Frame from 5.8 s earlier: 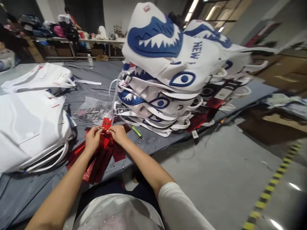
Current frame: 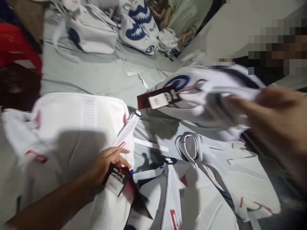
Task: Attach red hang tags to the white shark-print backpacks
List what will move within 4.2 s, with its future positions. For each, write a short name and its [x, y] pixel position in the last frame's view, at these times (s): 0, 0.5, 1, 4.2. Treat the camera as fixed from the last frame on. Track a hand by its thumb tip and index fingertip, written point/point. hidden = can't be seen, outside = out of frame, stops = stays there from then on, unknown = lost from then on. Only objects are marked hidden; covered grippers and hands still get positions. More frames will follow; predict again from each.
white shark-print backpack: [77, 147] outside outside hidden

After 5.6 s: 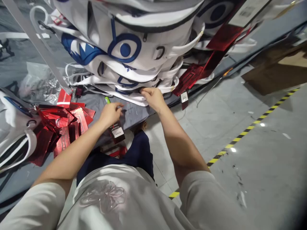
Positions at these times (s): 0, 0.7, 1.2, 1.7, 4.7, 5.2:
red hang tag with barcode card: [117, 132] [128, 112] [137, 117] [136, 121] [142, 109] [145, 110]
left hand: [120, 110]/[124, 107] [131, 92]/[135, 92] [131, 96]/[137, 92] unknown
right hand: [142, 93]/[138, 93] [138, 90]/[141, 93] [139, 91]/[142, 93] [146, 91]/[144, 95] unknown

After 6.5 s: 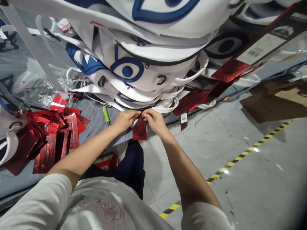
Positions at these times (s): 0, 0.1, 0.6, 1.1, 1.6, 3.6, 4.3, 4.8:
red hang tag with barcode card: [139, 130] [139, 130] [143, 130] [141, 132] [144, 133] [150, 131] [141, 133] [141, 130]
left hand: [137, 116]/[141, 114] [137, 115]/[140, 114] [141, 115]/[142, 115] [141, 114]/[139, 114] [141, 117]/[143, 120] [144, 117]/[144, 117] [140, 119]/[141, 118] [139, 117]/[140, 116]
right hand: [144, 114]/[143, 116] [146, 114]/[144, 116] [147, 113]/[146, 117] [146, 115]/[142, 115] [146, 117]/[144, 116] [144, 108]/[148, 111] [138, 119]/[144, 116] [145, 118]/[147, 115]

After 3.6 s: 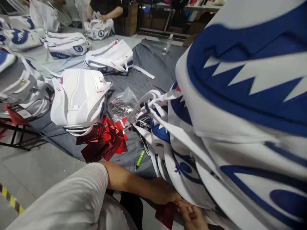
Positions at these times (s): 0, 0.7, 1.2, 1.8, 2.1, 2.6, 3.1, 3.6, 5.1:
red hang tag with barcode card: [166, 214] [156, 204] [158, 200] [159, 206] [160, 208] [162, 199] stops
red hang tag with barcode card: hidden hidden hidden hidden hidden hidden [118, 142] [134, 203] [159, 213]
left hand: [171, 200]/[171, 200] [165, 198]/[168, 197] [167, 195]/[167, 192] [169, 200]/[171, 196] [171, 204]/[172, 200] [104, 132]/[95, 121] [113, 130]/[114, 129] [148, 196]/[152, 194] [185, 208]/[189, 203]
right hand: [178, 200]/[179, 201] [164, 202]/[171, 203] [172, 208]/[175, 206] [166, 203]/[175, 202] [166, 203]/[175, 204] [121, 151]/[119, 144] [126, 146]/[125, 145] [144, 197]/[141, 192] [196, 211]/[191, 211]

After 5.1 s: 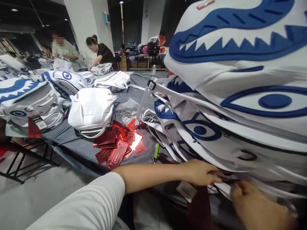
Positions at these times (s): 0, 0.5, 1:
red hang tag with barcode card: [198, 203] [199, 196] [212, 206]
left hand: [223, 182]/[225, 177] [214, 181]/[215, 174] [227, 198]/[224, 198]

